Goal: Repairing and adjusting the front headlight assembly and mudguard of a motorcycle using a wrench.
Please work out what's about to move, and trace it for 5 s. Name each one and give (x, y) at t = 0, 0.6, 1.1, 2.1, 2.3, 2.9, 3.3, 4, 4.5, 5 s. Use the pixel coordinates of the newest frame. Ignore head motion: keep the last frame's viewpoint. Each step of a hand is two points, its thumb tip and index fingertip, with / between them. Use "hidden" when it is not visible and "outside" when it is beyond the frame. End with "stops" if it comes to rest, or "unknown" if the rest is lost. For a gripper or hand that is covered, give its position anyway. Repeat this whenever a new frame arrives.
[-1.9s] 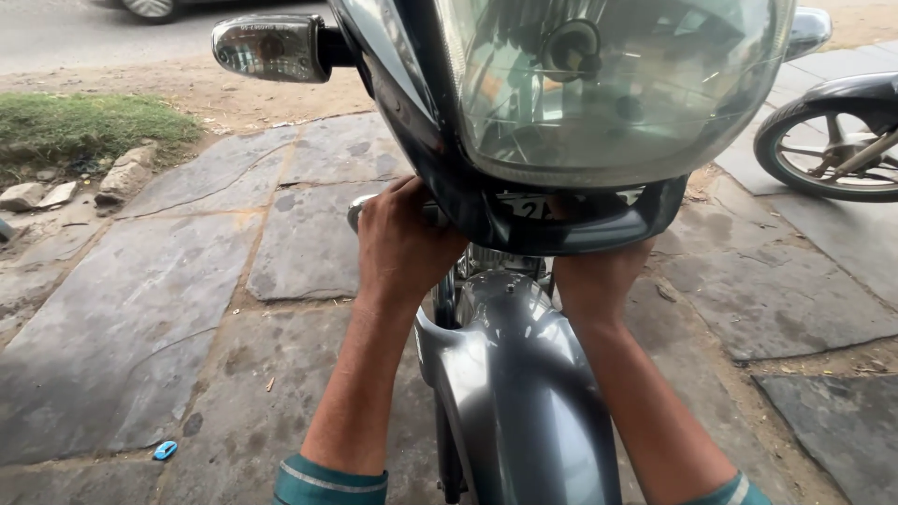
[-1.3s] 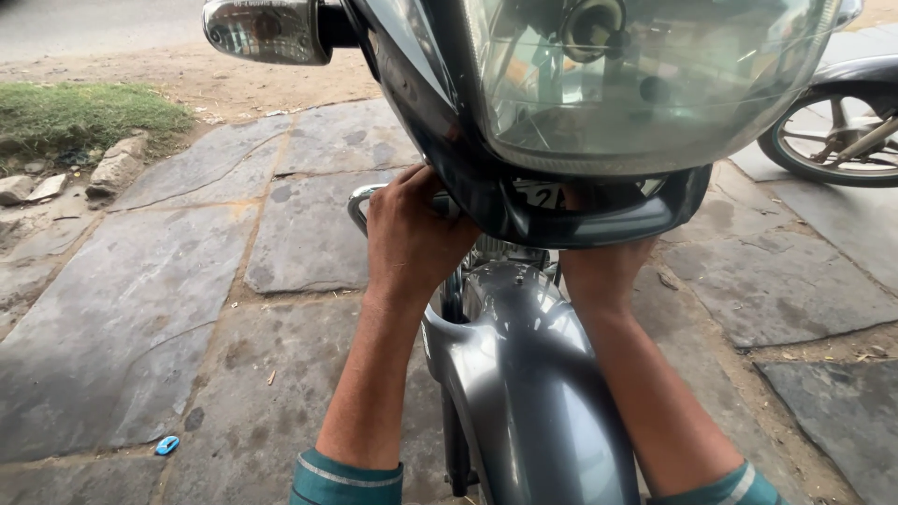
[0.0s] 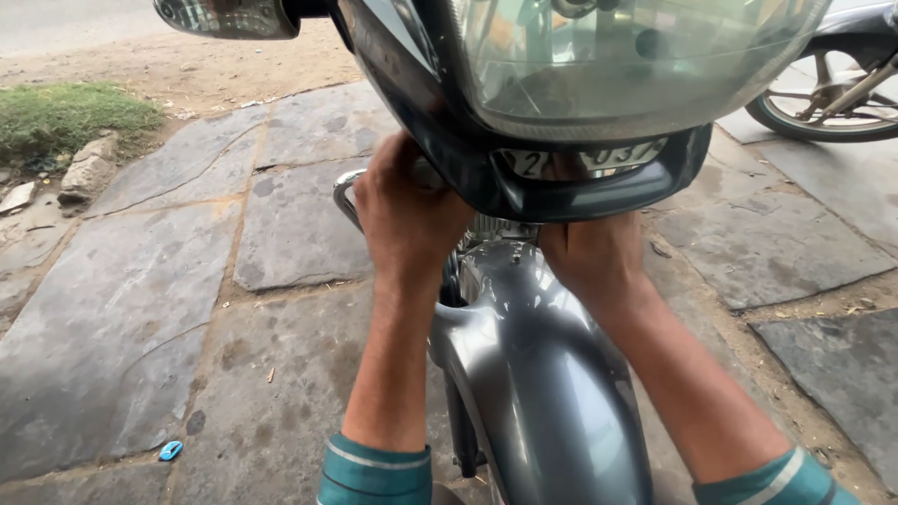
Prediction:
motorcycle headlight assembly with black cowl: (596, 77) (579, 95) (605, 77) (590, 99) (584, 102) (599, 105) (587, 91) (608, 56) (617, 37) (632, 25)
left hand: (470, 153)/(439, 146) (470, 151)/(447, 145) (470, 158)/(444, 132) (474, 148)/(451, 125) (476, 146)/(456, 127) (480, 146)/(457, 152) (481, 153)/(460, 151) (479, 158)/(465, 151) (480, 166)/(458, 151) (484, 170)/(458, 133)
right hand: (553, 185)/(559, 139) (569, 180)/(558, 157) (560, 203)/(558, 173) (557, 165)/(583, 143) (562, 158)/(580, 142) (656, 182)/(634, 155) (642, 173)/(640, 157) (572, 180)/(620, 147) (568, 187)/(567, 162) (563, 171)/(581, 156)

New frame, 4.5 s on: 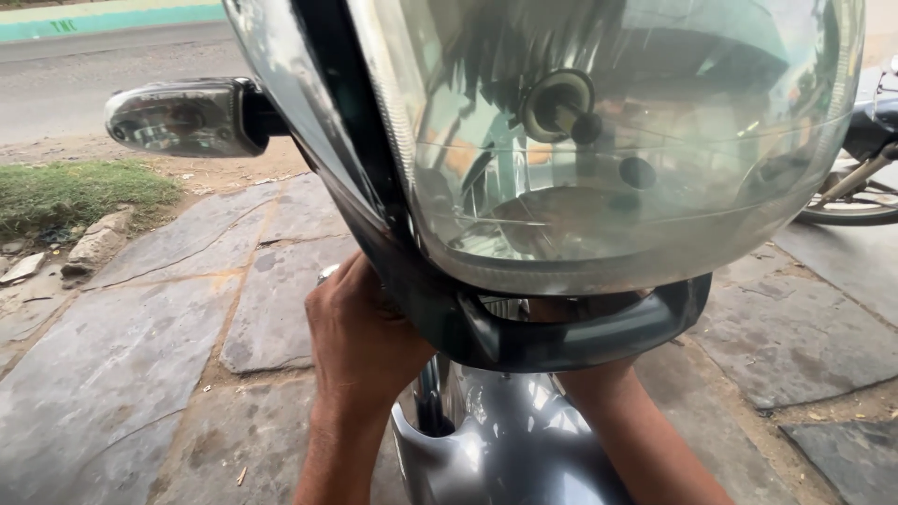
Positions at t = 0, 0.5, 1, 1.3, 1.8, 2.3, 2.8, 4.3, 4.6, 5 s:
motorcycle headlight assembly with black cowl: (582, 154) (594, 147) (599, 142) (597, 148) (592, 154) (593, 164) (585, 169) (526, 211) (529, 209) (541, 212)
left hand: (438, 279)/(415, 264) (443, 284)/(416, 245) (446, 285)/(416, 241) (450, 286)/(416, 240) (445, 287)/(416, 263) (444, 285)/(415, 263) (419, 273)/(403, 248) (428, 274)/(399, 264) (437, 285)/(403, 261) (419, 261)/(392, 248)
right hand: (543, 294)/(539, 270) (533, 282)/(551, 269) (550, 287)/(561, 289) (550, 290)/(562, 291) (543, 285)/(563, 273) (540, 287)/(559, 276) (549, 269)/(597, 245) (528, 246)/(557, 222) (532, 247)/(586, 222) (533, 258)/(572, 232)

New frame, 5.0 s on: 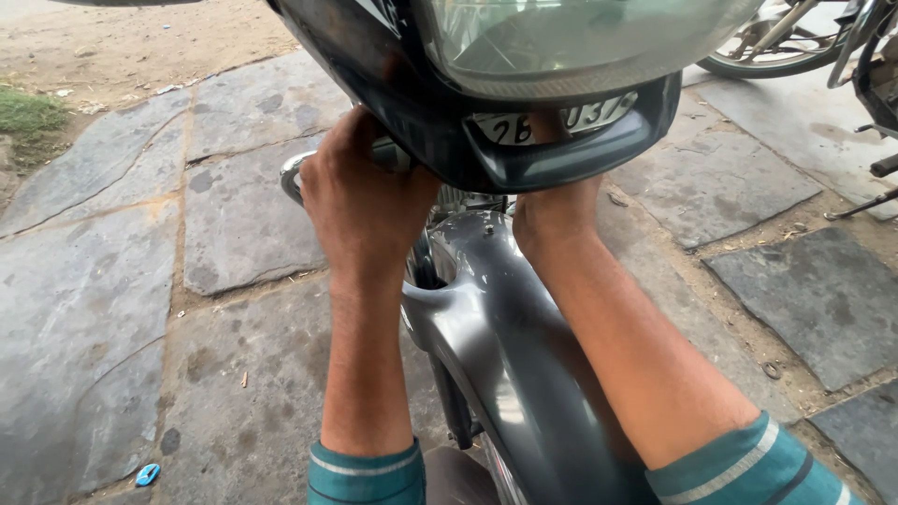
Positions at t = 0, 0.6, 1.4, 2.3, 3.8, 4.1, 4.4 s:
motorcycle headlight assembly with black cowl: (540, 59) (521, 55) (520, 45) (518, 57) (532, 69) (516, 68) (518, 57)
left hand: (430, 124)/(399, 115) (418, 126)/(393, 116) (428, 129)/(397, 118) (432, 135)/(399, 126) (427, 126)/(405, 114) (434, 135)/(400, 110) (453, 136)/(375, 92)
right hand: (530, 114)/(560, 86) (515, 104)/(604, 83) (480, 104)/(523, 99) (496, 104)/(519, 100) (497, 123)/(517, 97) (486, 109)/(525, 94) (509, 62)/(533, 61)

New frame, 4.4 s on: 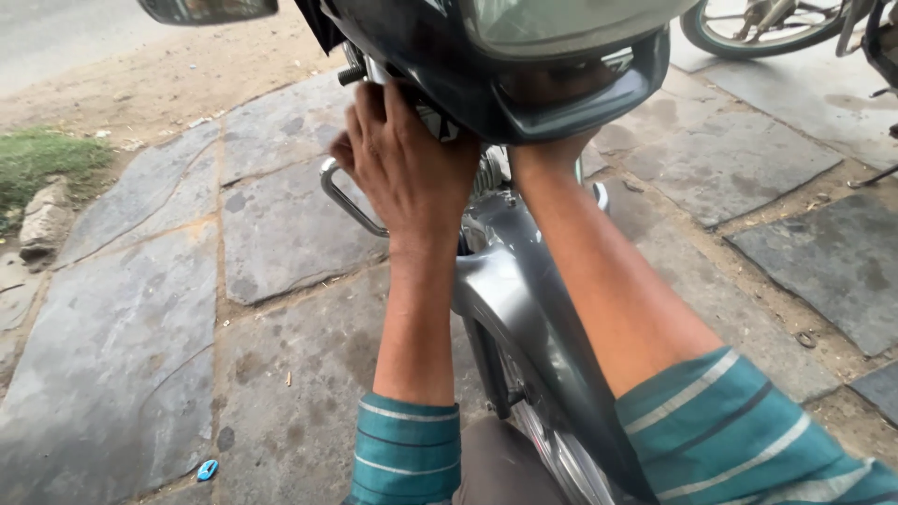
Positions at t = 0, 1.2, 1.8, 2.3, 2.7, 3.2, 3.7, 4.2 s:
motorcycle headlight assembly with black cowl: (526, 39) (525, 36) (525, 48) (509, 41) (506, 44) (517, 50) (523, 26) (519, 51)
left hand: (474, 114)/(404, 79) (469, 109)/(434, 110) (470, 108)/(434, 105) (453, 104)/(429, 109) (459, 112)/(429, 110) (468, 119)/(426, 108) (473, 116)/(448, 116) (477, 118)/(454, 122)
right hand: (519, 47)/(541, 45) (489, 94)/(547, 68) (481, 95)/(529, 69) (488, 86)/(525, 74) (496, 84)/(532, 72) (486, 91)/(529, 69) (510, 89)/(549, 56) (521, 89)/(548, 64)

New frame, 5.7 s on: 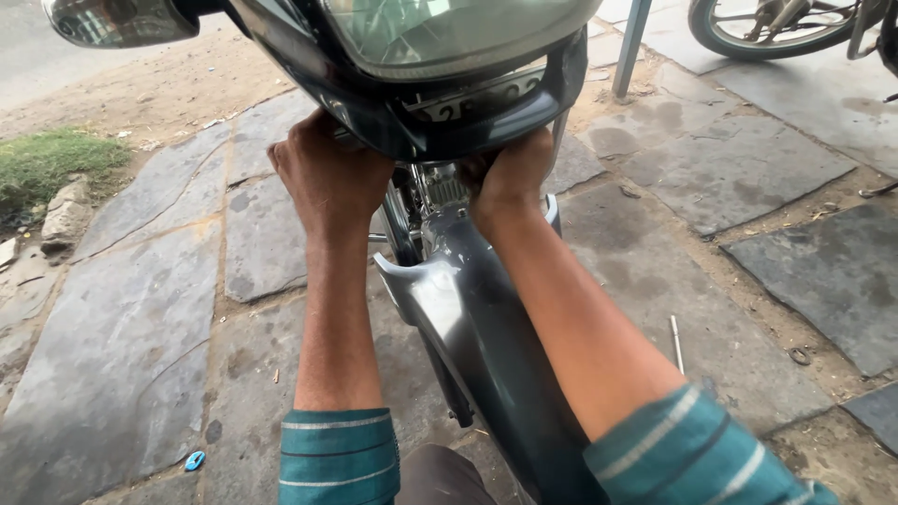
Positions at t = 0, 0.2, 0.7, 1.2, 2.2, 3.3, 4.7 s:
motorcycle headlight assembly with black cowl: (428, 45) (427, 28) outside outside (461, 23) outside outside
left hand: (387, 109)/(367, 130) (399, 107)/(366, 128) (307, 27)/outside (413, 18)/outside (545, 140)/outside (569, 113)/outside (591, 97)/outside
right hand: (531, 110)/(501, 98) (586, 130)/(565, 146) outside outside outside/(617, 5) outside unknown

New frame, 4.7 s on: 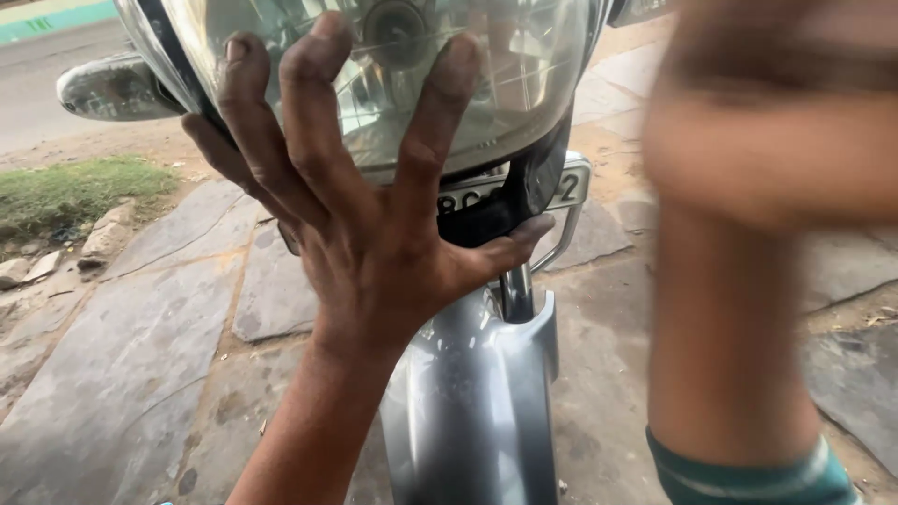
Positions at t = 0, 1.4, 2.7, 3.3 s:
motorcycle headlight assembly with black cowl: (386, 84) (417, 114) (451, 121) (427, 115)
left hand: (535, 230)/(451, 69) (474, 272)/(426, 91) (483, 269)/(433, 104) (499, 270)/(456, 91)

